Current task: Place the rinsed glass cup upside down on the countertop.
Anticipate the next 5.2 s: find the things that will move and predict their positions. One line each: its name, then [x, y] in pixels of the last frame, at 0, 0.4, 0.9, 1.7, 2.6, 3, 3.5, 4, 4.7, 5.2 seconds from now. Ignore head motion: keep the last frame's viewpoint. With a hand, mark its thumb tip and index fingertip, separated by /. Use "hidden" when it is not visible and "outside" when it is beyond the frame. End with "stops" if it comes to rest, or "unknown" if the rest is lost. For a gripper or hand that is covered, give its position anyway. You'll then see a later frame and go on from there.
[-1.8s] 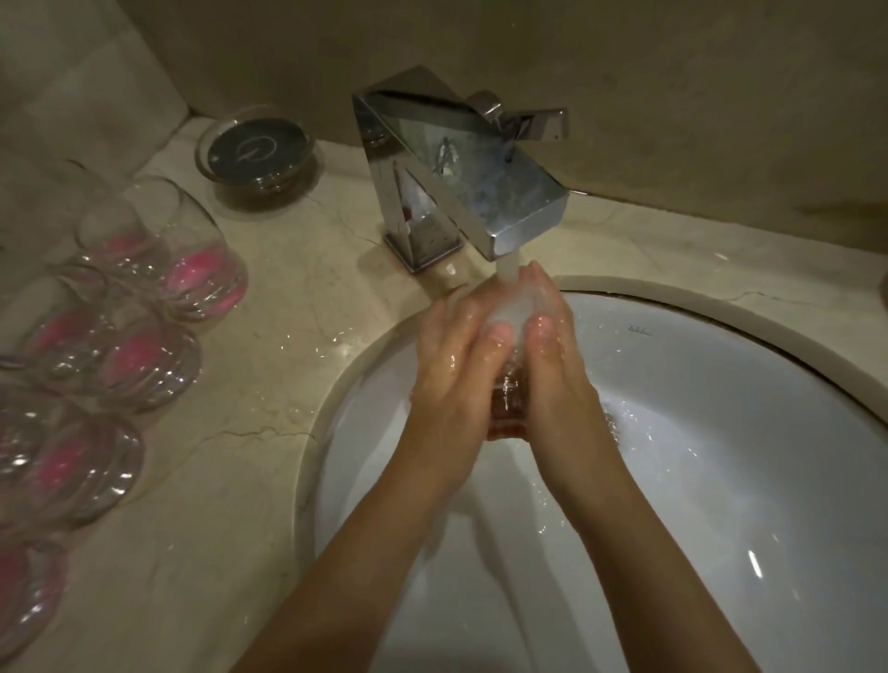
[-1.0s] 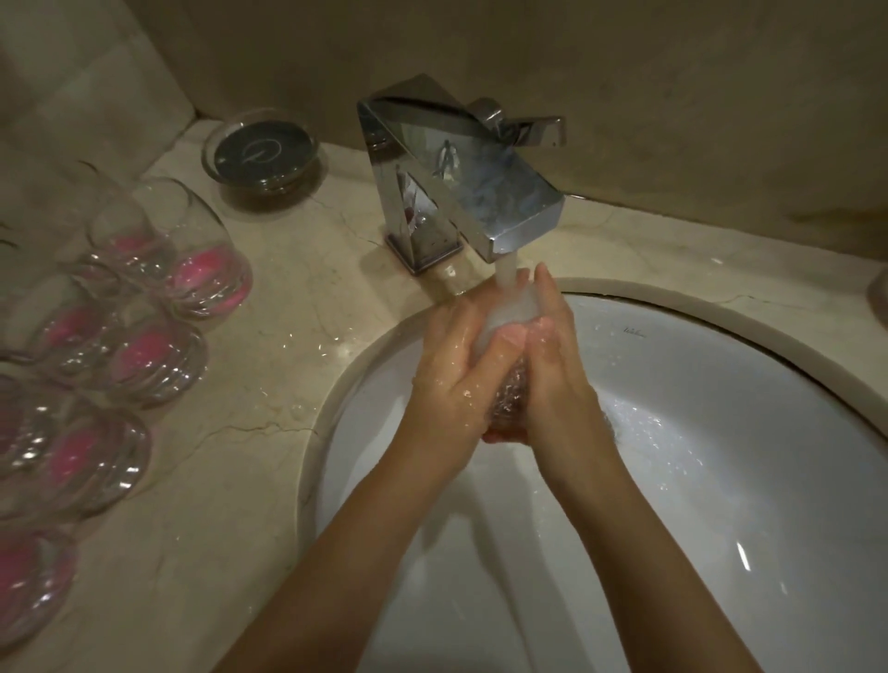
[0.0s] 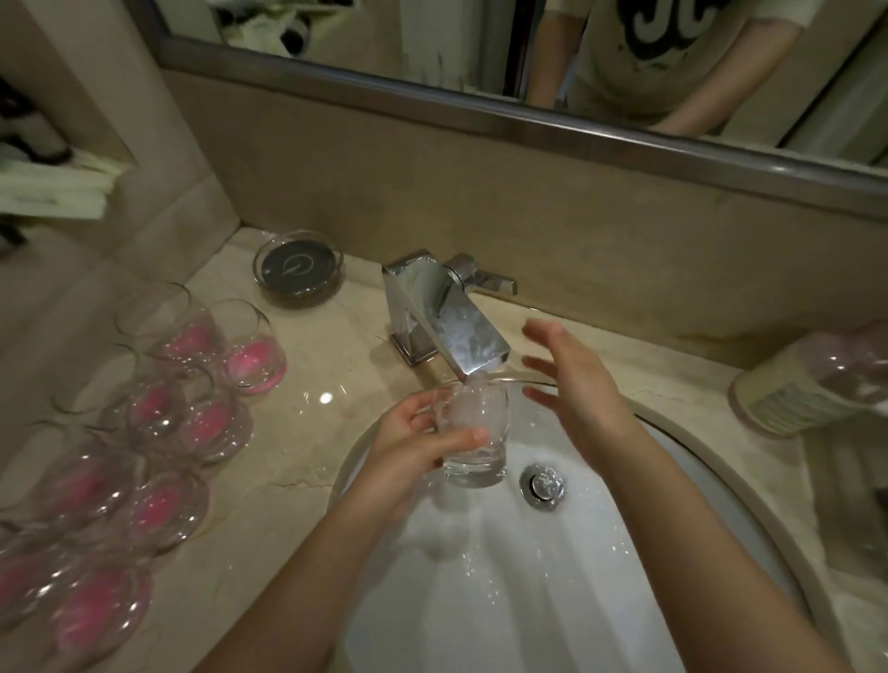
clear glass cup: [473, 432] [471, 430] [479, 441] [512, 524] outside outside outside outside outside outside
left hand: [485, 442]/[459, 395] [480, 443]/[459, 396] [487, 432]/[471, 407] [537, 592]/[506, 486] outside outside outside outside outside [600, 670]/[590, 568]
right hand: [552, 319]/[522, 316] [516, 276]/[500, 269] [513, 381]/[513, 364] [539, 575]/[554, 494] outside outside outside outside outside outside/[698, 655]

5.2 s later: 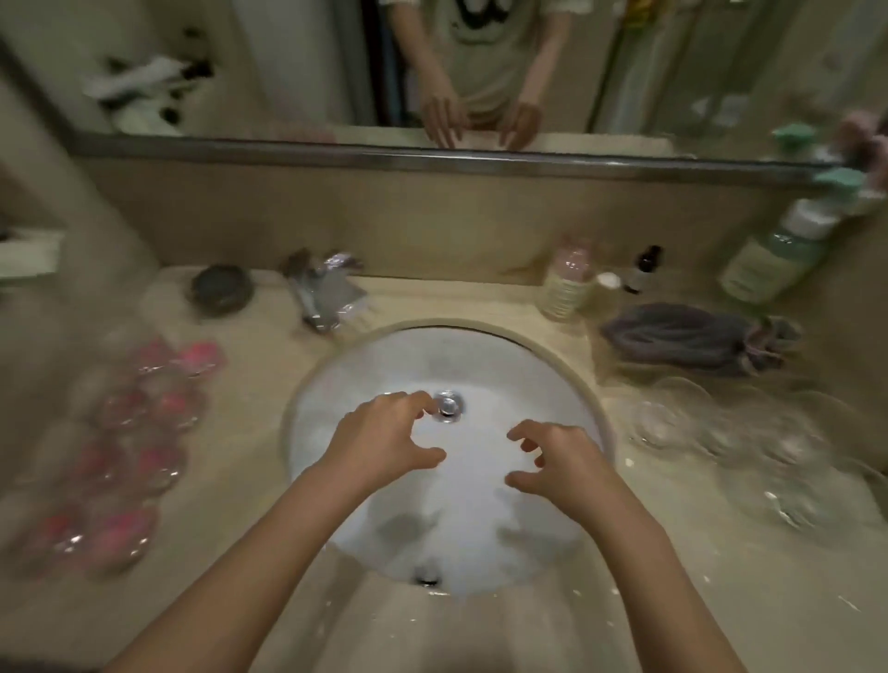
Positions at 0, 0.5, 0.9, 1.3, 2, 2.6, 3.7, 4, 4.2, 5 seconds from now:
clear glass cup: [111, 527] [111, 527] [111, 521] [125, 517] [199, 465] [395, 364] [379, 353] [383, 355] [384, 353] [393, 347]
chrome faucet lever: [344, 262] [344, 262] [344, 262] [344, 262] [344, 262] [344, 262] [357, 265] [361, 263] stops
left hand: [445, 447]/[440, 404] [147, 446]/[135, 409] [76, 544]/[58, 493] [109, 554]/[80, 474] [189, 516]/[169, 430] [395, 395]/[385, 337] [381, 364]/[365, 323] [385, 365]/[369, 325] [385, 362]/[368, 323] [385, 359]/[376, 329]
right hand: [505, 475]/[504, 433] [247, 431]/[249, 395] [128, 521]/[124, 480] [119, 537]/[118, 485] [202, 490]/[198, 436] [400, 375]/[403, 340] [363, 258]/[352, 259] [371, 254]/[358, 253] [372, 251]/[358, 251] [397, 334]/[392, 328]

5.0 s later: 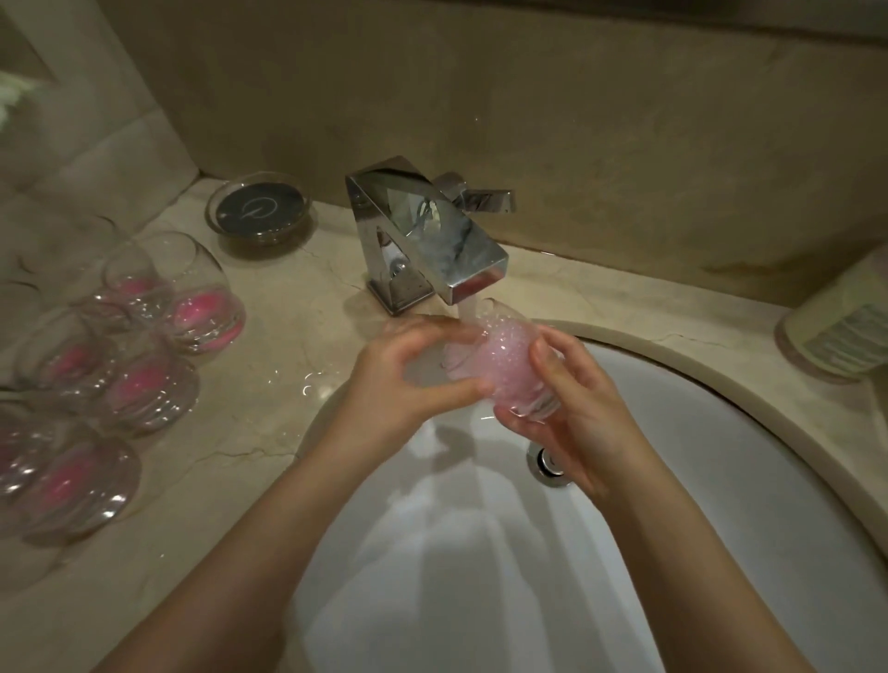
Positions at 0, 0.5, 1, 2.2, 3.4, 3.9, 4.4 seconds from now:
left hand: [499, 388]/[488, 327] [509, 370]/[525, 353] [503, 348]/[529, 360] [500, 356]/[522, 360] [506, 367]/[526, 351] [497, 362]/[516, 365] [502, 361]/[524, 362]
right hand: [529, 344]/[511, 328] [513, 348]/[500, 320] [518, 377]/[514, 342] [507, 375]/[510, 341] [510, 409]/[519, 343] [506, 391]/[506, 350] [524, 353]/[502, 354]

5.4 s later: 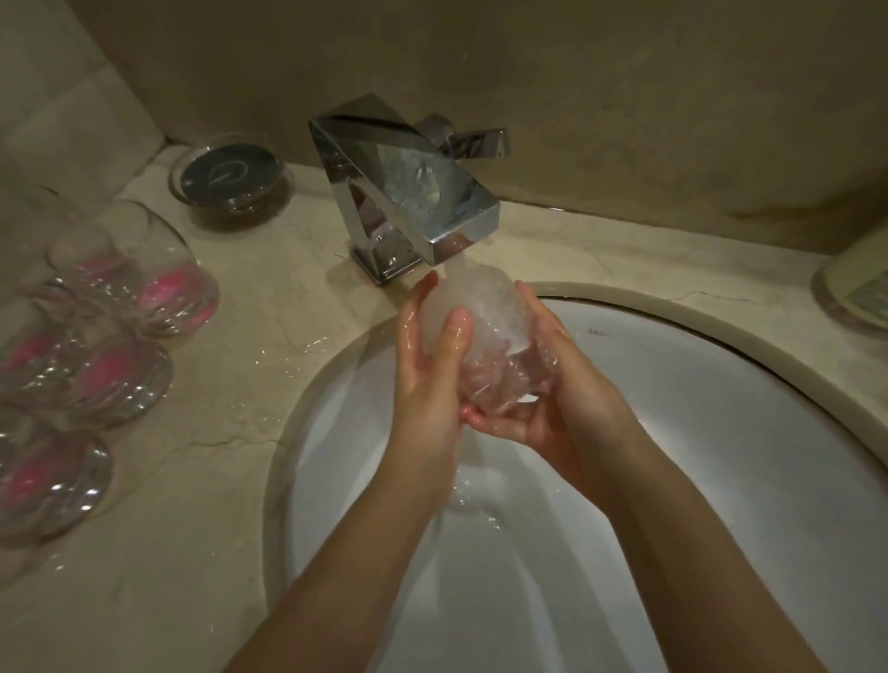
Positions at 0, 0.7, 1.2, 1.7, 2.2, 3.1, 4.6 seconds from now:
clear glass cup: [488, 340] [472, 351] [467, 352] [471, 353] [468, 348] [468, 355] [460, 347]
left hand: [483, 303]/[450, 268] [483, 300]/[477, 263] [463, 303]/[463, 256] [460, 304]/[473, 270] [452, 307]/[470, 269] [470, 303]/[460, 268] [493, 399]/[452, 292]
right hand: [522, 304]/[498, 276] [505, 323]/[514, 250] [496, 309]/[487, 244] [493, 304]/[482, 251] [507, 296]/[495, 244] [510, 298]/[500, 246] [501, 123]/[502, 106]

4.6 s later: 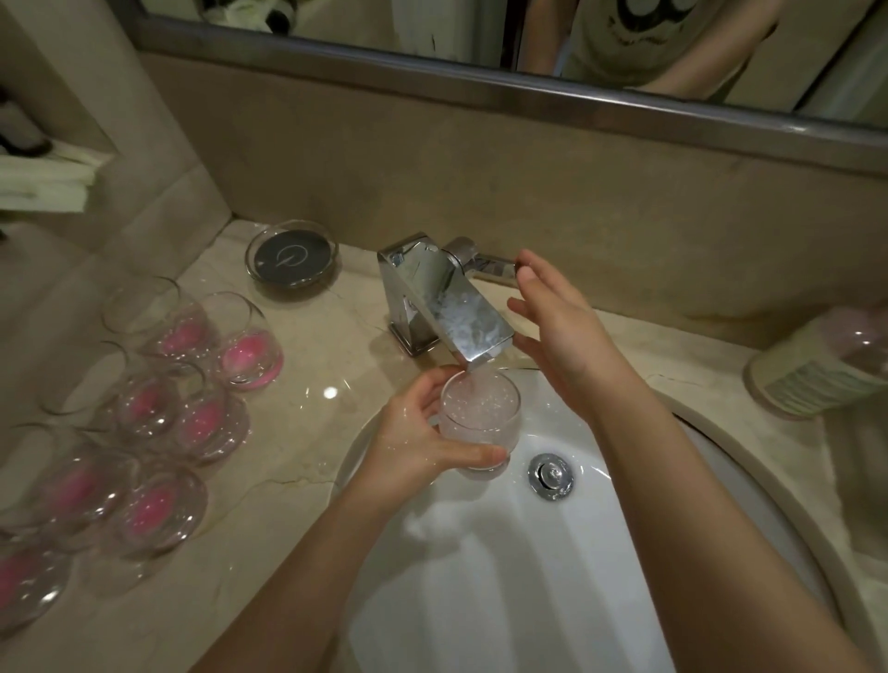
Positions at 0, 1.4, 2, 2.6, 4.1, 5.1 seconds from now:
clear glass cup: [480, 420] [506, 550] outside outside outside outside
left hand: [504, 463]/[474, 376] [538, 513]/[512, 536] outside/[841, 639] outside outside outside
right hand: [517, 266]/[516, 243] [534, 504]/[534, 551] outside outside outside outside

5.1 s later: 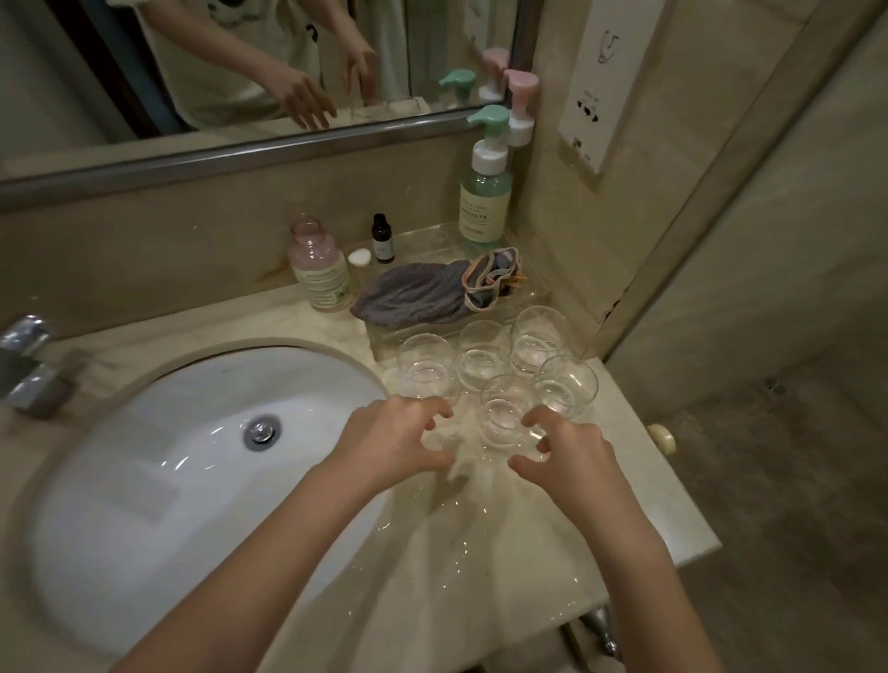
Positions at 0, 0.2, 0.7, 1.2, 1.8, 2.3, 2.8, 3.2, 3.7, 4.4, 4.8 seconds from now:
clear glass cup: outside outside outside outside outside outside [76, 465] [106, 437] [119, 417] [128, 407] [127, 408]
chrome faucet lever: [28, 334] [28, 334] [28, 334] [28, 334] [28, 334] [28, 334] [28, 334] [28, 334] [29, 331] [43, 324] [44, 325]
left hand: [458, 452]/[453, 408] [384, 466]/[379, 421] [70, 560]/[57, 513] outside outside outside [57, 481]/[40, 436] [97, 451]/[81, 405] [116, 426]/[96, 385] stops
right hand: [507, 454]/[518, 413] [451, 463]/[455, 404] [169, 532]/[164, 482] outside outside outside [64, 482]/[75, 437] [104, 404]/[106, 385] [30, 318]/[32, 314] [47, 309]/[41, 311] [64, 319]/[63, 326]

